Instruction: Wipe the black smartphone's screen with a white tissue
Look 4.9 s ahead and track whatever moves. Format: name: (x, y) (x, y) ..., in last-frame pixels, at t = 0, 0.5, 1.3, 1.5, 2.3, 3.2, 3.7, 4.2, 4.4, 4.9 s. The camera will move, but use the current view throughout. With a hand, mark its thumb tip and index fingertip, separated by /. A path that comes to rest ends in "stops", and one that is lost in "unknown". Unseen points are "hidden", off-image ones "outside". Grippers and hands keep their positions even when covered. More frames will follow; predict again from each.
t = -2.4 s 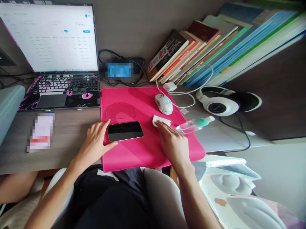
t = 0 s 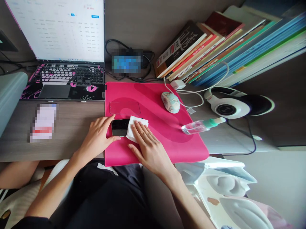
white tissue: (137, 128) (130, 126) (124, 133) (118, 126) (116, 125) (117, 135) (121, 136) (129, 134) (136, 132) (139, 121)
left hand: (118, 136)/(116, 116) (118, 136)/(116, 116) (112, 134)/(117, 117) (113, 137)/(118, 117) (110, 136)/(118, 116) (114, 137)/(119, 116) (114, 137)/(119, 116) (117, 136)/(119, 117) stops
right hand: (129, 145)/(134, 123) (123, 142)/(126, 120) (113, 156)/(118, 131) (109, 144)/(113, 125) (106, 139)/(109, 123) (128, 144)/(112, 136) (129, 143)/(116, 136) (136, 142)/(124, 132) (143, 140)/(132, 131) (144, 130)/(134, 120)

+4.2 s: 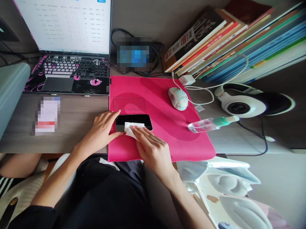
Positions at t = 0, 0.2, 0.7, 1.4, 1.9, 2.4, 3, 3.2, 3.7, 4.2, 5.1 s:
white tissue: (133, 130) (140, 128) (143, 117) (145, 118) (148, 127) (147, 126) (143, 121) (145, 129) (139, 121) (136, 121) (129, 122)
right hand: (140, 139)/(128, 127) (147, 137)/(137, 126) (148, 127)/(139, 116) (150, 128)/(139, 115) (155, 139)/(143, 125) (152, 138)/(143, 124) (143, 131)/(139, 118) (147, 141)/(141, 125) (139, 130)/(135, 116) (136, 129)/(130, 117) (130, 130)/(123, 118)

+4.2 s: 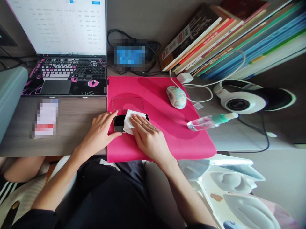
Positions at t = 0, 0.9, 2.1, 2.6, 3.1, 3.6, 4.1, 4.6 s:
white tissue: (134, 122) (127, 122) (120, 127) (116, 120) (117, 129) (117, 134) (115, 124) (119, 122)
left hand: (120, 132)/(120, 112) (118, 130)/(121, 112) (112, 129)/(119, 110) (110, 130)/(118, 110) (109, 130)/(119, 110) (111, 129)/(120, 110) (112, 129)/(117, 109) (113, 129)/(119, 111)
right hand: (135, 129)/(128, 117) (128, 131)/(121, 119) (120, 138)/(113, 128) (113, 129)/(109, 120) (118, 138)/(112, 131) (121, 138)/(113, 134) (115, 128)/(109, 120) (120, 128)/(114, 119)

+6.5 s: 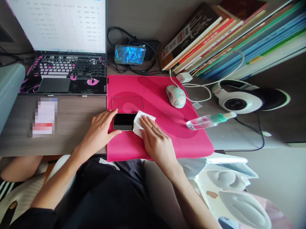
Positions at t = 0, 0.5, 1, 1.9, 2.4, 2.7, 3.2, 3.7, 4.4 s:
white tissue: (143, 123) (145, 132) (143, 120) (140, 124) (134, 119) (136, 129) (132, 121) (126, 119) (118, 120)
right hand: (144, 131)/(140, 119) (146, 142)/(141, 127) (143, 129)/(139, 117) (140, 132)/(136, 120) (134, 126)/(129, 116) (136, 140)/(131, 125) (132, 129)/(126, 118) (126, 124)/(122, 115) (118, 126)/(113, 118)

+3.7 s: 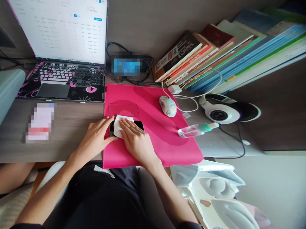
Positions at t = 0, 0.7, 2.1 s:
white tissue: (122, 126) (115, 127) (113, 125)
left hand: (115, 135)/(117, 118) (110, 135)/(115, 117) (105, 135)/(114, 115)
right hand: (123, 131)/(119, 122) (115, 133)/(110, 125) (110, 131)/(105, 126)

